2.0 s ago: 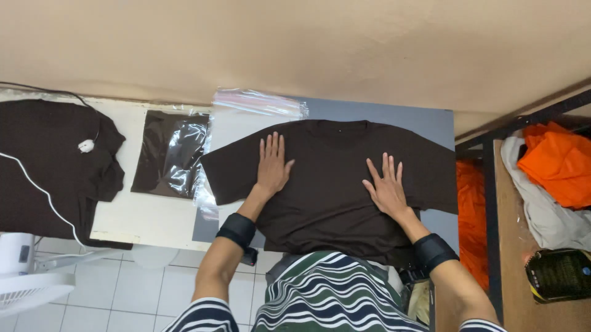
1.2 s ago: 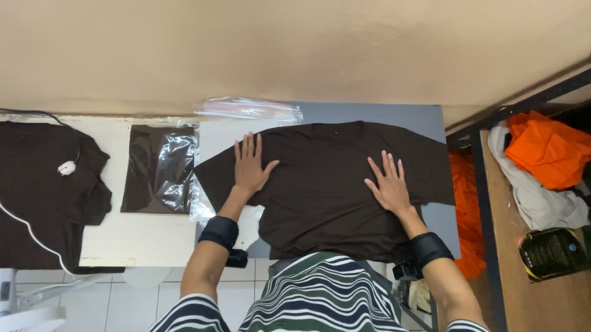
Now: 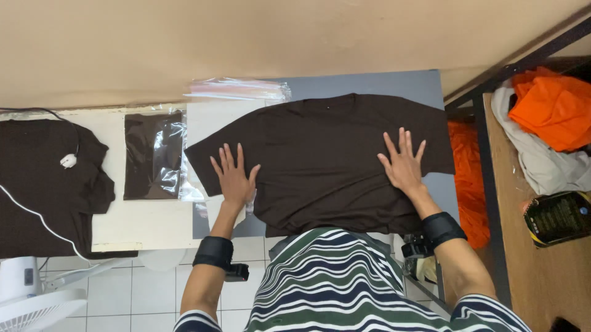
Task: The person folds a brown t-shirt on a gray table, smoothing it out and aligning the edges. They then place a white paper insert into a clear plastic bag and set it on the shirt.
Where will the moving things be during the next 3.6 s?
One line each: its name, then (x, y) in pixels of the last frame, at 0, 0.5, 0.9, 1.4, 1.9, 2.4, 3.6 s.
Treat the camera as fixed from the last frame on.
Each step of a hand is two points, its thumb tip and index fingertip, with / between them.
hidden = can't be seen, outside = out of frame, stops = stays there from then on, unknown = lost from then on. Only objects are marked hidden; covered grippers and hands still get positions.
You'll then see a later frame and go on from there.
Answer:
dark brown t-shirt: (328, 163) (334, 168) (334, 166) (334, 162) (353, 168) (363, 153) (385, 93)
left hand: (259, 166)/(239, 145) (252, 178)/(246, 193) (264, 171)/(257, 182) (254, 158)/(262, 161) (265, 129)/(274, 132) (253, 93)/(255, 97) (283, 21)/(270, 30)
right hand: (380, 156)/(388, 134) (411, 168)/(420, 174) (405, 172)/(420, 170) (413, 161)/(407, 160) (447, 126)/(443, 126) (500, 98)/(479, 92) (545, 48)/(541, 52)

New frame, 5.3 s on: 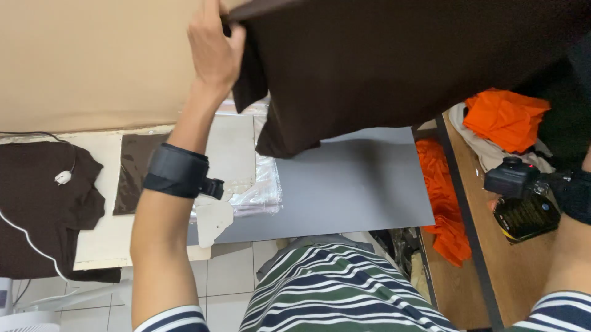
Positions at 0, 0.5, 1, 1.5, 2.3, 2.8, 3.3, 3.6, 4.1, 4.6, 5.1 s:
dark brown t-shirt: (379, 65) (356, 92) (353, 160) (327, 178) (322, 181) (317, 185) (323, 193) (328, 183) (325, 171) (321, 172) (311, 174)
left hand: (230, 24)/(223, 12) (142, 24)/(117, 7) unknown

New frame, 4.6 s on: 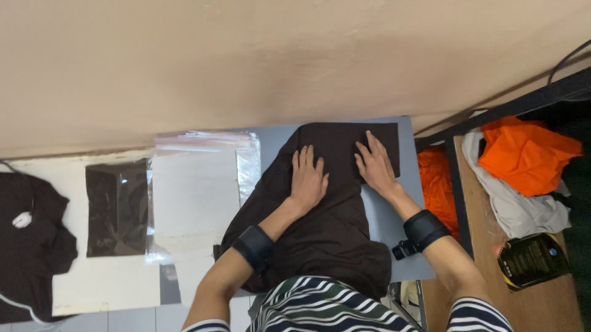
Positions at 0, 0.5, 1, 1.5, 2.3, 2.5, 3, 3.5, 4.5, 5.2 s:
dark brown t-shirt: (319, 219) (307, 222) (307, 272) (381, 328) (342, 212) (346, 218) (348, 215) (352, 223) (349, 223) (353, 214)
left hand: (324, 178)/(318, 160) (270, 259)/(262, 243) (206, 258)/(212, 254) (282, 312)/(269, 301) (273, 197)/(262, 190) (288, 191)/(287, 173) (296, 204)/(278, 171) (261, 167)/(257, 163) (301, 184)/(292, 163) (301, 208)/(281, 159)
right hand: (356, 157)/(360, 139) (303, 160)/(287, 144) (437, 199)/(434, 187) outside (341, 206)/(344, 182) (344, 220)/(345, 194) (342, 175)/(351, 152) (337, 186)/(347, 159) (324, 186)/(330, 160) (299, 188)/(300, 161)

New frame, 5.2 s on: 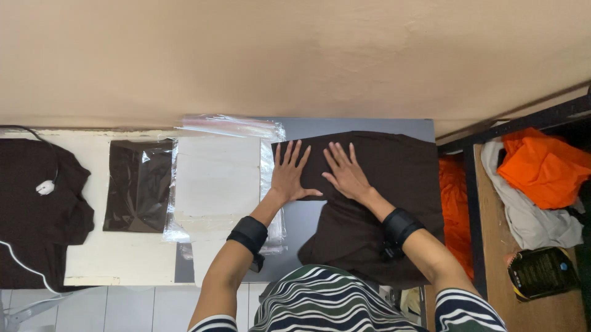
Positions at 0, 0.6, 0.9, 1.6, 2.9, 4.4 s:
dark brown t-shirt: (374, 205) (382, 200) (379, 204) (378, 207) (373, 209) (297, 199)
left hand: (323, 195)/(308, 146) (297, 203)/(282, 144) (296, 204)/(281, 143) (292, 205)/(279, 143) (362, 153)/(353, 147) (232, 243)/(230, 229)
right hand: (323, 175)/(326, 149) (292, 177)/(298, 149) (319, 159)/(331, 134) (320, 162)/(330, 138) (432, 163)/(429, 154) (381, 230)/(409, 220)

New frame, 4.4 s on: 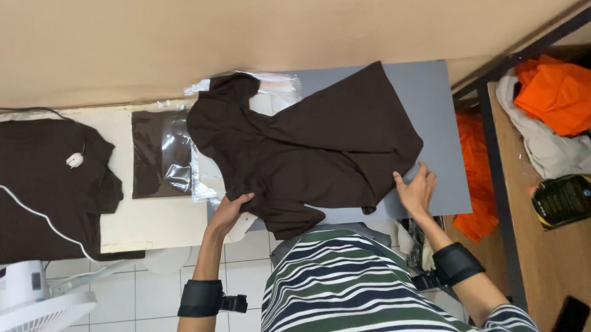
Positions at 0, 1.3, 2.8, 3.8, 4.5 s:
dark brown t-shirt: (309, 152) (306, 144) (315, 164) (315, 173) (326, 165)
left hand: (252, 197)/(249, 188) (230, 178)/(229, 169) (241, 218)/(227, 211) (205, 136)/(182, 141) (202, 111)/(194, 116)
right hand: (395, 175)/(423, 161) (411, 140)/(404, 138) (419, 197)/(419, 161) (387, 93)/(400, 86) (420, 72)/(425, 70)

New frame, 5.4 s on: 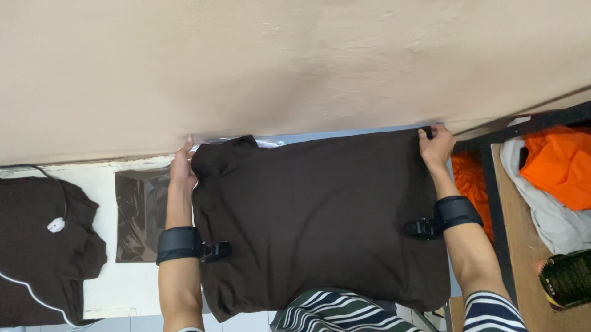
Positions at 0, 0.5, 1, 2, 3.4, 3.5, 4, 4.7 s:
dark brown t-shirt: (319, 219) (318, 220) (317, 214) (324, 216) (313, 202) (308, 195) (304, 202) (306, 197)
left hand: (191, 143)/(195, 146) (209, 153)/(212, 151) (255, 160)/(254, 154) (275, 133)/(276, 131) (286, 187)/(266, 162) (274, 211)/(253, 187) (255, 234)/(229, 209) (173, 214)/(156, 215)
right hand: (422, 129)/(432, 127) (422, 130)/(430, 131) (406, 137)/(413, 125) (438, 119)/(441, 118) (380, 178)/(391, 158) (379, 196)/(391, 176) (388, 210)/(399, 189) (392, 228)/(405, 207)

